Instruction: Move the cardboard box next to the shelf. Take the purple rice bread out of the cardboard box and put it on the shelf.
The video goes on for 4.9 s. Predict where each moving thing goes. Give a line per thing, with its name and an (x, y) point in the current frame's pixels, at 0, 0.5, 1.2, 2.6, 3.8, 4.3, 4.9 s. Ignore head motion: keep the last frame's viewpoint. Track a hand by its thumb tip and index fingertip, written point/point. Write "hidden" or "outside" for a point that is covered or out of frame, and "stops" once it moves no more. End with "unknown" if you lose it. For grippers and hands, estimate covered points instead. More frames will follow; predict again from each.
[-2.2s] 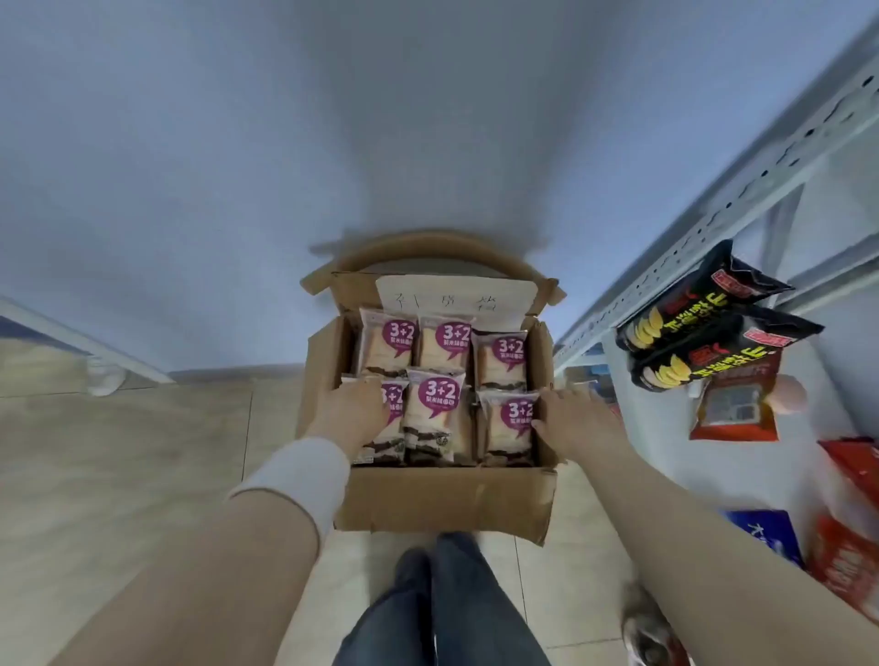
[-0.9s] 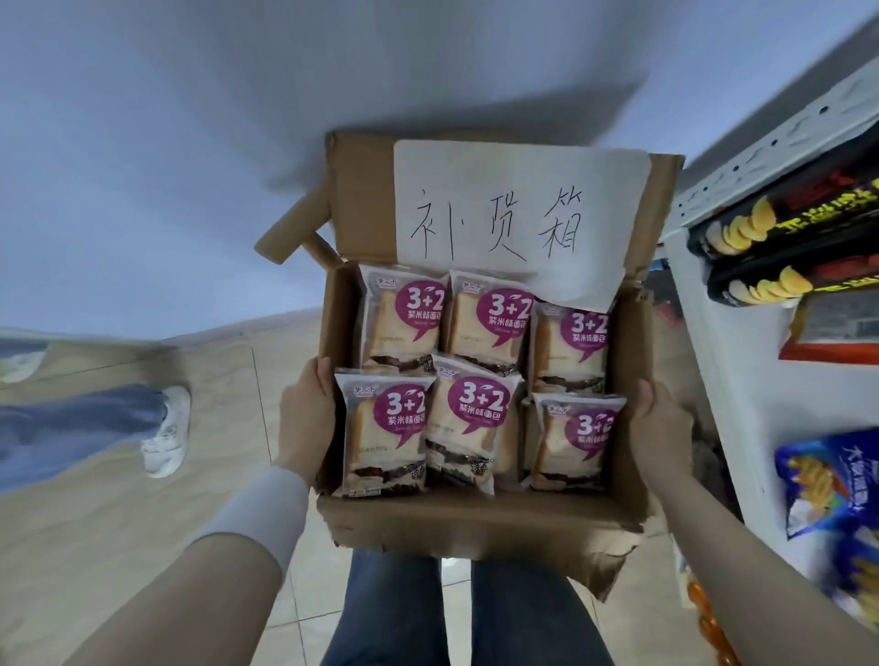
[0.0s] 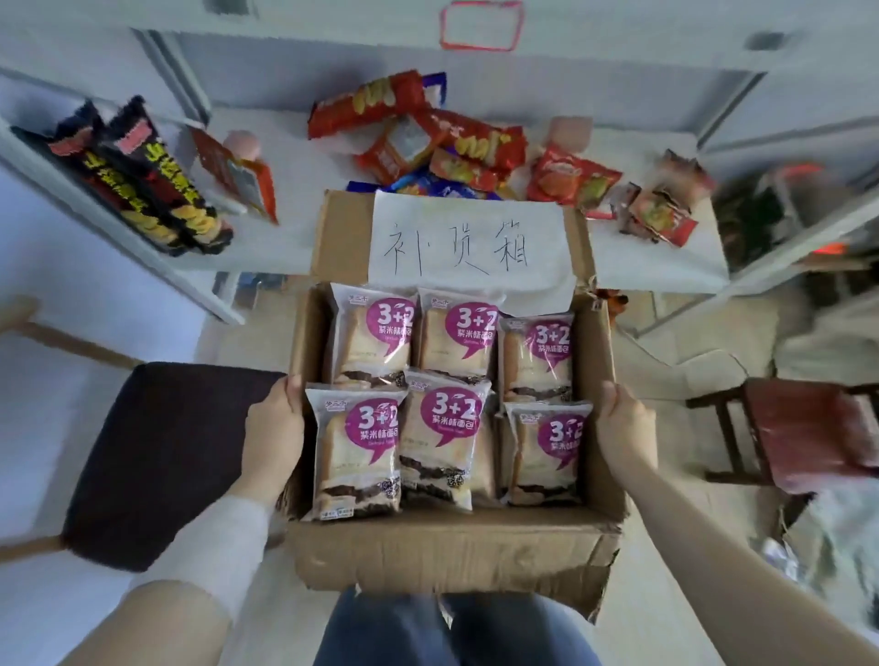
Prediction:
open cardboard box with paper label: (453, 409) (775, 395) outside (874, 455) stops
purple rice bread packet (3+2): (372, 336) (773, 286) outside outside outside outside outside
purple rice bread packet (3+2): (442, 439) (762, 401) outside outside outside outside outside
purple rice bread packet (3+2): (357, 453) (687, 355) outside (874, 399) stops
purple rice bread packet (3+2): (459, 334) (844, 339) outside outside stops
purple rice bread packet (3+2): (537, 358) outside outside outside stops
purple rice bread packet (3+2): (545, 452) (870, 482) outside outside stops
left hand: (290, 373)/(301, 381) (677, 267)/(656, 282) outside outside outside outside outside
right hand: (610, 382)/(601, 402) outside outside outside outside outside outside

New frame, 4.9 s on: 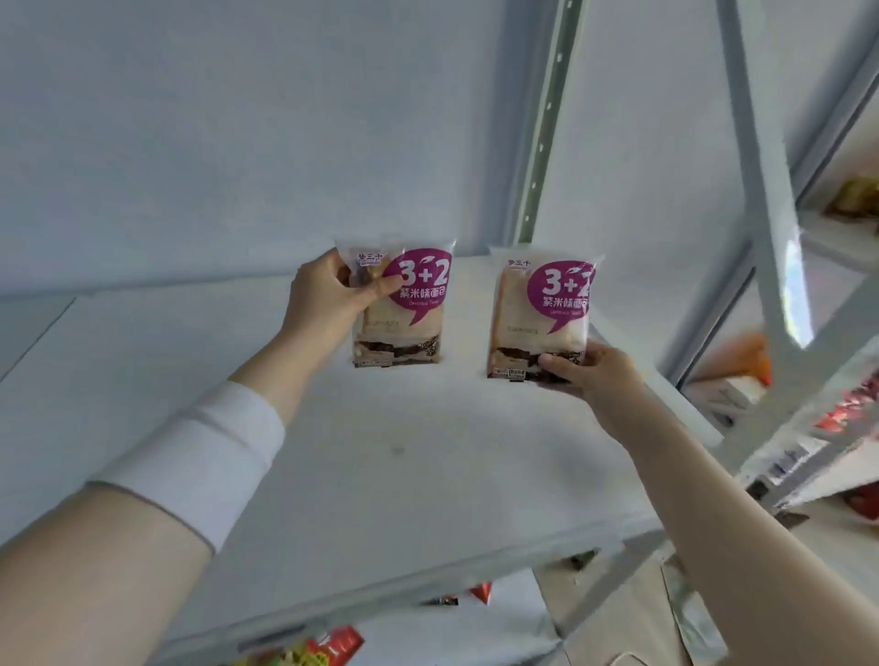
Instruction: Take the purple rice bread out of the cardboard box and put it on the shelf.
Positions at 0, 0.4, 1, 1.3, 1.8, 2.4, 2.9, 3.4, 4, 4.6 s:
purple rice bread packet (3+2): (400, 305) (424, 234) (421, 227) (418, 211) stops
purple rice bread packet (3+2): (541, 316) (486, 231) (477, 224) (475, 209) stops
purple rice bread packet (3+2): outside outside outside outside outside outside outside outside outside (610, 585)
left hand: (405, 275)/(387, 260) (424, 221)/(412, 211) (423, 214)/(397, 210) (420, 218)/(376, 202) (494, 395)/(512, 349) outside outside outside outside (588, 499)/(531, 467)
right hand: (538, 365)/(541, 352) (486, 264)/(490, 254) (475, 249)/(493, 238) (483, 257)/(511, 234) (627, 447)/(623, 386) outside outside outside outside outside

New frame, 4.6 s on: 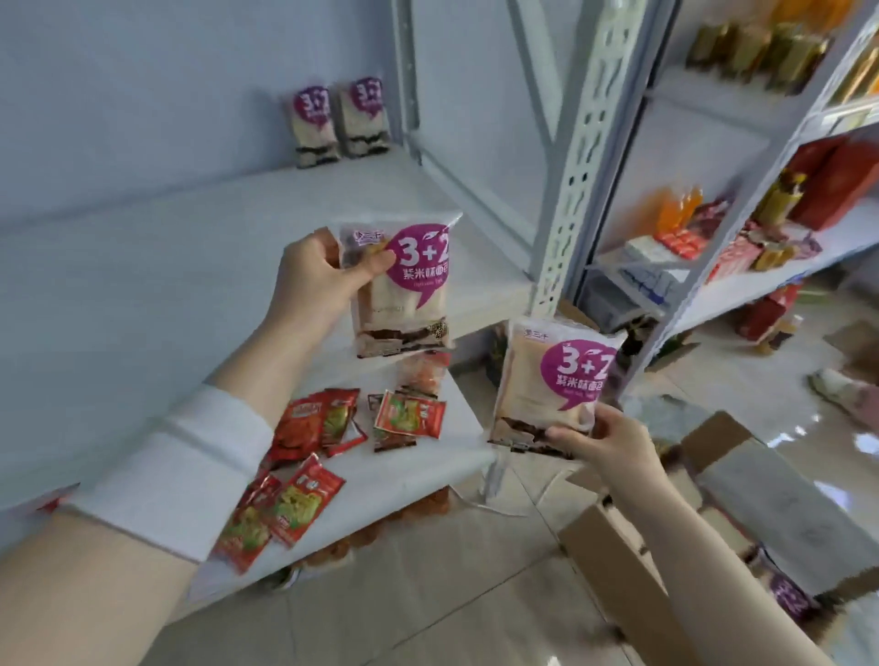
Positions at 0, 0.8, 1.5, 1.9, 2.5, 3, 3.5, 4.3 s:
purple rice bread packet (3+2): (400, 286) (307, 133) (307, 124) (297, 103) stops
purple rice bread packet (3+2): (552, 389) (368, 125) (361, 116) (355, 97) stops
purple rice bread packet (3+2): (773, 585) (773, 585) (773, 585) (773, 585) (773, 585) (773, 585) (768, 592) (750, 475)
purple rice bread packet (3+2): (729, 624) (729, 624) (729, 624) (729, 624) (729, 624) (729, 624) (717, 629) (805, 617)
left hand: (395, 252)/(370, 252) (301, 125)/(291, 115) (299, 117)/(259, 108) (356, 233)/(365, 197) (693, 511)/(708, 484) (762, 583)/(748, 554) (773, 584)/(748, 555) (740, 476)/(725, 451)
right hand: (541, 432)/(554, 415) (376, 156)/(385, 151) (374, 150)/(400, 125) (426, 238)/(423, 202) (831, 644)/(844, 614) (774, 657)/(790, 655) (699, 634)/(734, 653) (772, 632)/(787, 633)

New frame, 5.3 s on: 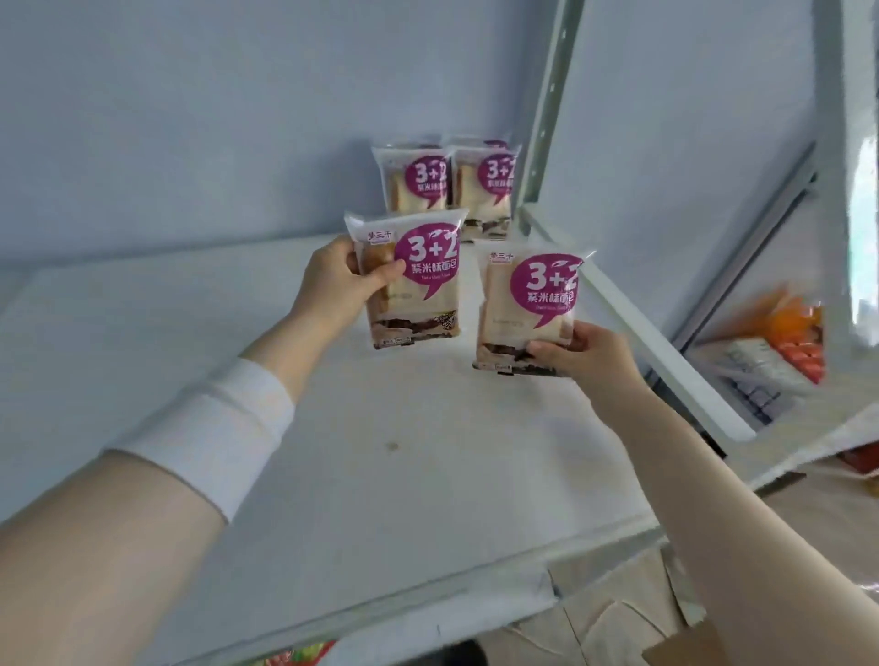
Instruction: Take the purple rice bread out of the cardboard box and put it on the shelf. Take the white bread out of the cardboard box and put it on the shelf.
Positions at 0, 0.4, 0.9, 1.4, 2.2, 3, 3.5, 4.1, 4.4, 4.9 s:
purple rice bread packet (3+2): (411, 279) (419, 212) stops
purple rice bread packet (3+2): (530, 309) (495, 211) stops
white bread slice in clear wrapper: outside outside outside outside outside outside (790, 614) (221, 270) (229, 221) (232, 210)
white bread slice in clear wrapper: outside outside outside outside outside outside outside (329, 274) (312, 211) (309, 203)
left hand: (405, 263)/(391, 250) (413, 205)/(399, 194) (413, 225)/(372, 190) (593, 503)/(617, 450) outside outside (785, 604)/(753, 640) (176, 252)/(163, 246) (201, 206)/(185, 204) (202, 207)/(160, 193)
right hand: (523, 350)/(530, 336) (493, 241)/(500, 231) (492, 255)/(530, 219) (708, 558)/(710, 485) outside outside outside (329, 314)/(362, 305) (316, 234)/(337, 239) (319, 231)/(359, 209)

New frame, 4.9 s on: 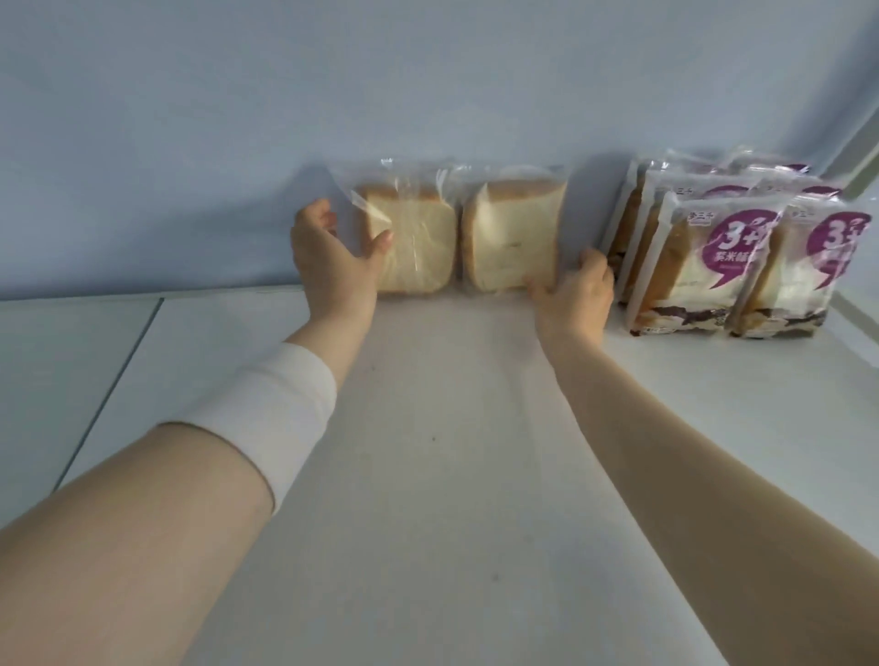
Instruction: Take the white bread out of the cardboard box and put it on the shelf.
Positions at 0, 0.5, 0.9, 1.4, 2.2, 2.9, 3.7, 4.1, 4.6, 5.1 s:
white bread slice in clear wrapper: (408, 233) (397, 197) (397, 197) (397, 197) (397, 197) (397, 197) (397, 197) (397, 197) (397, 197) hidden
white bread slice in clear wrapper: (512, 233) (510, 200) (510, 200) (510, 200) (510, 200) (510, 200) (510, 200) (510, 200) (510, 200) hidden
white bread slice in clear wrapper: outside outside outside outside outside outside (409, 304) (418, 260) (417, 214) (417, 214)
white bread slice in clear wrapper with green sachet: outside outside outside outside outside hidden (574, 308) (539, 249) (542, 265) (542, 265)
left hand: (389, 234)/(333, 209) outside/(814, 658) outside outside outside unknown
right hand: (530, 276)/(585, 248) outside unknown

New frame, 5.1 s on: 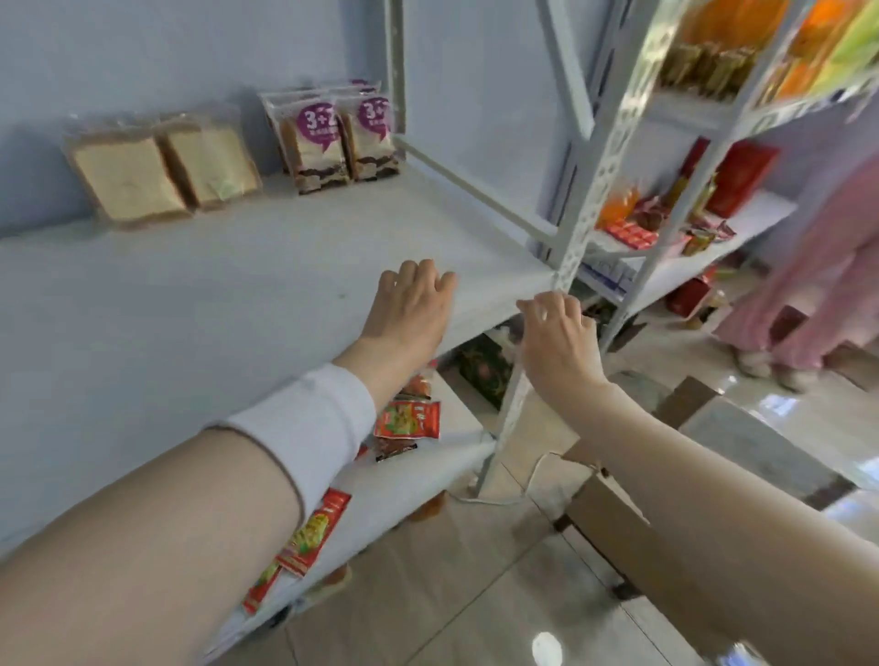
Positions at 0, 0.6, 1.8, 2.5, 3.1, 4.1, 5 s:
white bread slice in clear wrapper: (698, 493) (698, 493) (720, 485) (649, 405) (152, 250) (139, 174) hidden
white bread slice in clear wrapper: (723, 579) (723, 579) (736, 561) (754, 479) (301, 234) (227, 165) hidden
left hand: (433, 311)/(444, 281) (747, 496)/(753, 479) (714, 490)/(704, 472) (624, 387)/(604, 368) (105, 228)/(85, 222) (159, 198)/(121, 160) (745, 497)/(756, 478)
right hand: (529, 335)/(522, 295) (852, 576)/(847, 562) (732, 572)/(751, 585) (756, 504)/(748, 491) (324, 258)/(329, 250) (274, 204)/(291, 161) outside

